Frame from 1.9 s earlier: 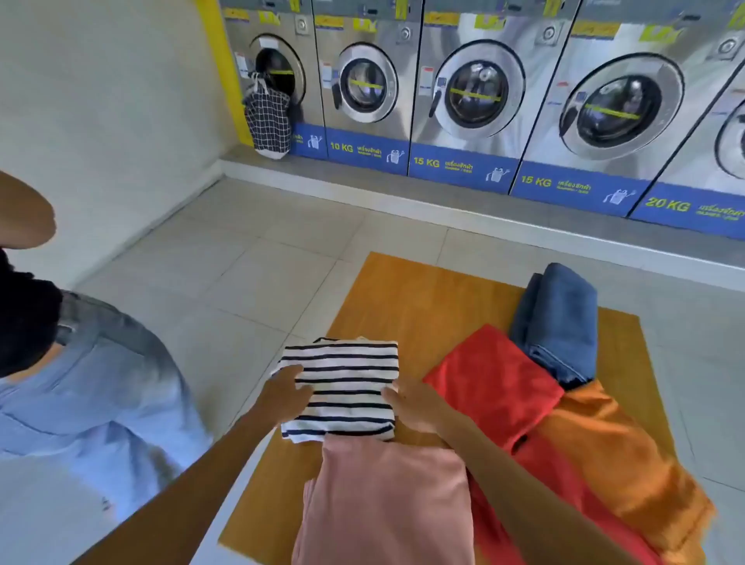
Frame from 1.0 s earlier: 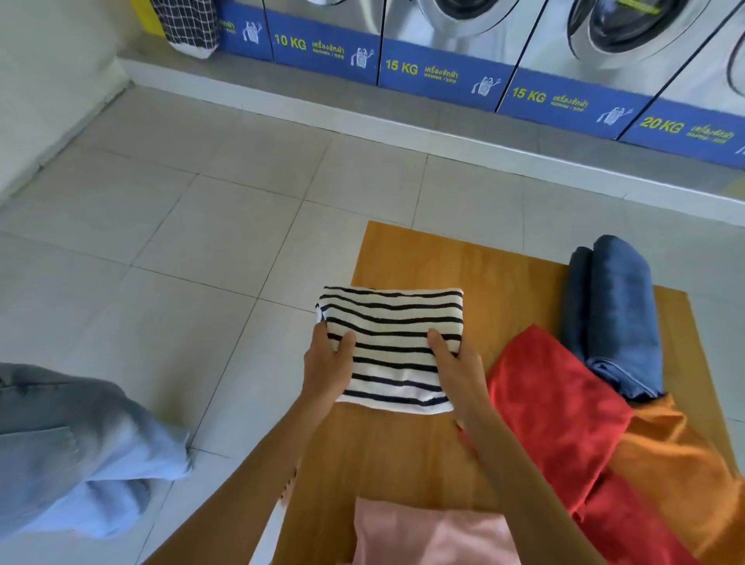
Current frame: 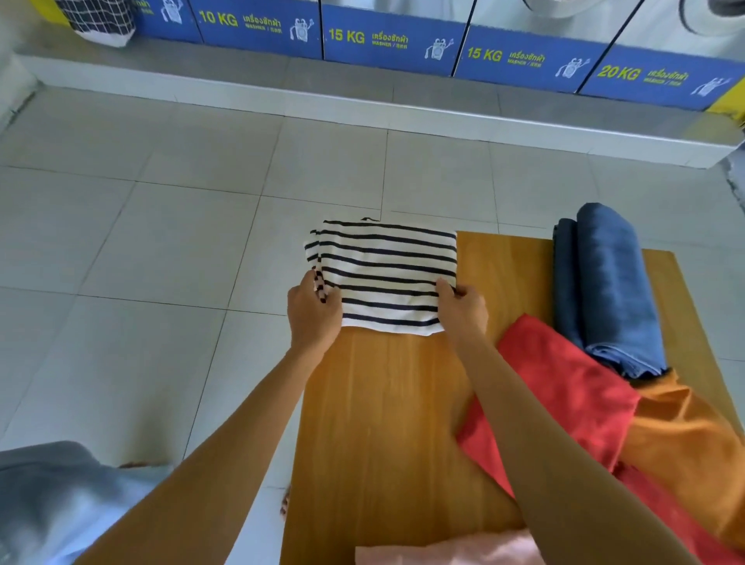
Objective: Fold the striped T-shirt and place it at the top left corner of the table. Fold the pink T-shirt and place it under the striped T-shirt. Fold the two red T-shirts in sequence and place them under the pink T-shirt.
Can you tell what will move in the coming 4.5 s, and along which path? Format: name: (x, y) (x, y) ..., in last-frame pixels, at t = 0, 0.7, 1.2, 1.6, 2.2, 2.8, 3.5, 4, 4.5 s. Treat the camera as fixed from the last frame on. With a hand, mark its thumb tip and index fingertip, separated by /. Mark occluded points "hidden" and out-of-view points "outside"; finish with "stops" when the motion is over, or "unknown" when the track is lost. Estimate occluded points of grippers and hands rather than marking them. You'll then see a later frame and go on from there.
pink T-shirt: (454, 552) (454, 552) outside (376, 471) (379, 396) (384, 407) stops
red T-shirt: (559, 396) (559, 396) (559, 396) (559, 396) (559, 396) (531, 436) (552, 508) outside outside
left hand: (335, 285)/(323, 271) outside outside (336, 478)/(311, 447) (329, 384)/(297, 355) (496, 540)/(463, 511) (536, 530)/(471, 479) outside (298, 533)/(284, 521)
right hand: (440, 277)/(446, 286) (562, 553)/(551, 548) outside (446, 450)/(457, 434) (447, 385)/(454, 376) (553, 424)/(586, 389) (571, 468)/(558, 430) outside/(458, 541) (446, 522)/(470, 559)

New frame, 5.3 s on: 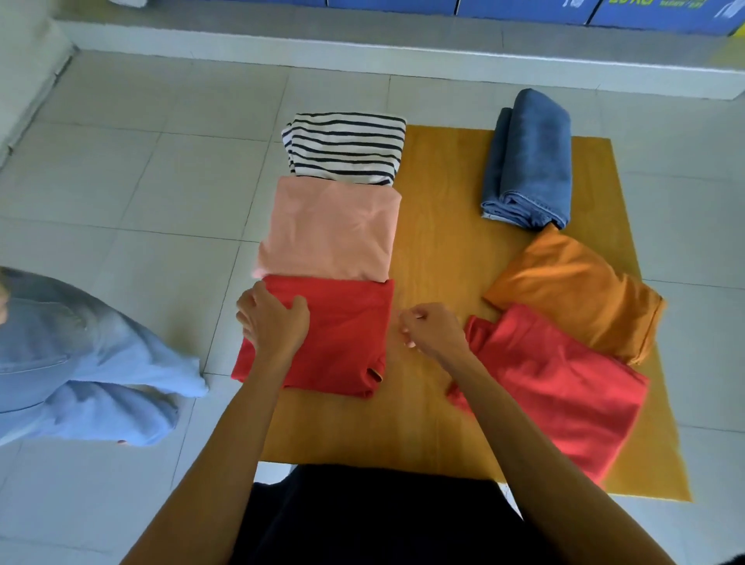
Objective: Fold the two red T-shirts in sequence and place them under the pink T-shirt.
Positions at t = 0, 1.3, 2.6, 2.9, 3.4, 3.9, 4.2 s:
red T-shirt: (559, 390) (503, 394) (295, 447) stops
left hand: (296, 302)/(264, 287) (457, 349)/(454, 346) (235, 405)/(227, 398) (236, 398)/(230, 384) (234, 397)/(238, 399) (236, 403)/(230, 401) (232, 403)/(222, 391)
right hand: (405, 312)/(403, 334) (542, 382)/(542, 376) (349, 420)/(362, 429) (352, 405)/(373, 402) (359, 397)/(375, 401) (353, 398)/(377, 412) (354, 400)/(375, 410)

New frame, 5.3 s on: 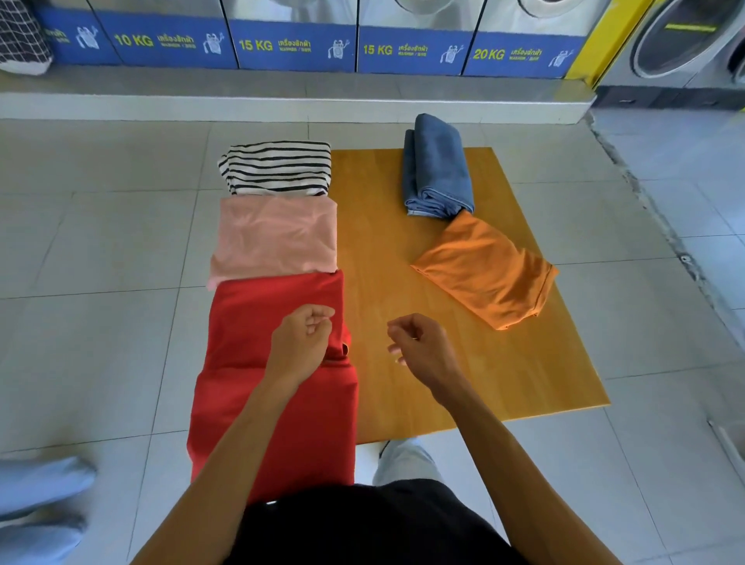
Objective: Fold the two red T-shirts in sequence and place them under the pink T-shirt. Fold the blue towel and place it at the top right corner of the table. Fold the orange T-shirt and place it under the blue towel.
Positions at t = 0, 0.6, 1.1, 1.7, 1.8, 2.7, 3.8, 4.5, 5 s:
red T-shirt: (291, 431) (291, 431) (306, 432) (269, 353) stops
folded blue denim cloth: (438, 167) (438, 167) (438, 167) (437, 162) (438, 160) (410, 157) (395, 145) stops
orange T-shirt: (487, 269) (487, 269) (487, 269) (487, 269) (487, 269) (487, 269) (503, 272) (412, 199) (414, 205)
left hand: (324, 321)/(333, 312) (403, 250)/(406, 247) (313, 386)/(271, 404) (321, 333)/(277, 321) (334, 302)/(293, 291) (389, 190)/(375, 170) (462, 256)/(436, 261) (373, 209)/(374, 218) (366, 224)/(353, 232)
right hand: (395, 329)/(389, 330) (482, 237)/(477, 240) (477, 187)/(478, 186) (465, 181)/(466, 200) (460, 172)/(462, 198) (441, 159)/(443, 145) (539, 280)/(554, 295) (443, 205)/(445, 206) (445, 217)/(454, 223)

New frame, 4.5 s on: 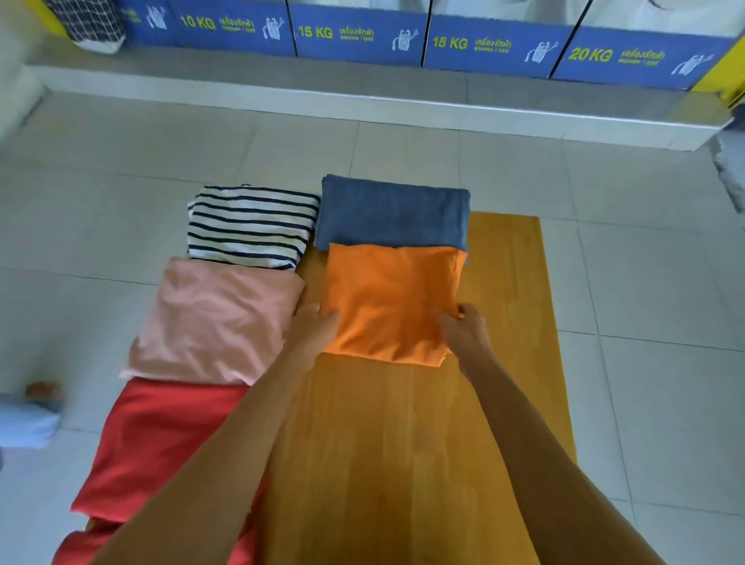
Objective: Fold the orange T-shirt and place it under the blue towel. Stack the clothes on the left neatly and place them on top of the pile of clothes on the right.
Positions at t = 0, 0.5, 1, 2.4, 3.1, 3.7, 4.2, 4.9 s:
pink T-shirt: (216, 322) (216, 322) (216, 322) (150, 187) (198, 202) (209, 209) (148, 226) (148, 226)
red T-shirt: (157, 443) (157, 443) (157, 443) (157, 443) (157, 443) (157, 443) (157, 443) (198, 397)
orange T-shirt: (390, 303) (390, 308) (396, 306) (372, 303) stops
left hand: (336, 306)/(336, 318) (329, 320)/(317, 320) (336, 332)/(313, 310) (118, 149)/(138, 171) (186, 200)/(182, 219) (189, 211)/(190, 210) (115, 378)/(110, 390) (153, 360)/(169, 384)
right hand: (436, 311)/(442, 308) (438, 324)/(449, 334) (446, 324)/(457, 319) (221, 181)/(237, 189) (257, 179)/(269, 180) (292, 208)/(317, 205) (283, 355)/(287, 374) (231, 381)/(256, 351)

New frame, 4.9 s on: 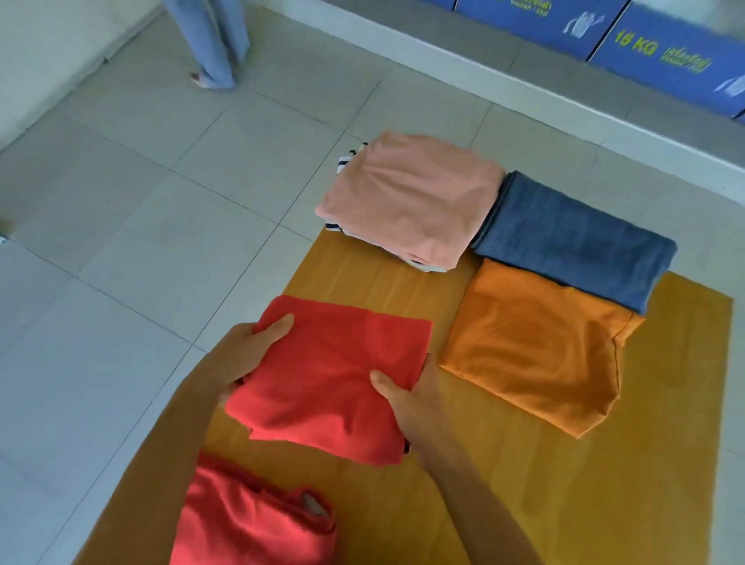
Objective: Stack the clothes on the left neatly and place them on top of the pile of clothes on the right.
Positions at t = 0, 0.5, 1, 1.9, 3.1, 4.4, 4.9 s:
red T-shirt: (335, 375) (426, 146) (428, 174) (428, 210) stops
red T-shirt: (250, 518) hidden hidden outside (360, 350) (434, 174) (434, 174)
left hand: (297, 317)/(294, 341) (368, 104)/(364, 81) (360, 157)/(373, 140) (217, 511)/(190, 459) (305, 278)/(315, 294) (330, 162)/(324, 154) (465, 301)/(451, 302)
right hand: (369, 370)/(397, 345) (482, 152)/(492, 154) (476, 191)/(480, 195) (297, 550)/(321, 542) (434, 322)/(438, 312) (530, 230)/(522, 236) (555, 337)/(590, 367)

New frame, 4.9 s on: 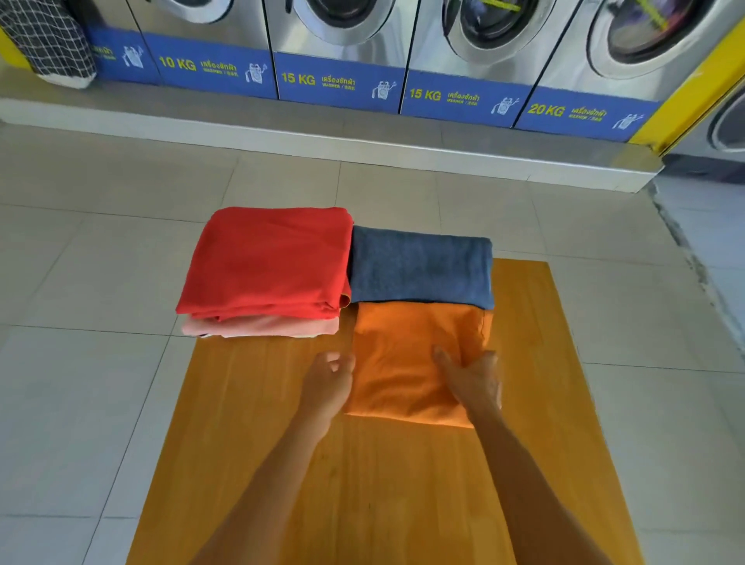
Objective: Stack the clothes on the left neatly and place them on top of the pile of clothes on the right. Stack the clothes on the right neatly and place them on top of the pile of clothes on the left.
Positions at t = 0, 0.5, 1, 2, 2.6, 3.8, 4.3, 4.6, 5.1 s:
orange T-shirt: (417, 361) (396, 403) (277, 214) (278, 248) (276, 258) (274, 257) (270, 255) stops
left hand: (351, 351)/(343, 355) (349, 383)/(349, 386) (198, 166)/(213, 183) (231, 208)/(236, 190) (276, 223)/(254, 201) (281, 226)/(257, 204) stops
right hand: (436, 348)/(475, 360) (430, 376)/(434, 370) (335, 172)/(342, 183) (328, 213)/(345, 191) (335, 228)/(352, 232) (322, 193)/(342, 213) (324, 183)/(320, 194) (337, 197)/(332, 207) (331, 227)/(342, 226)

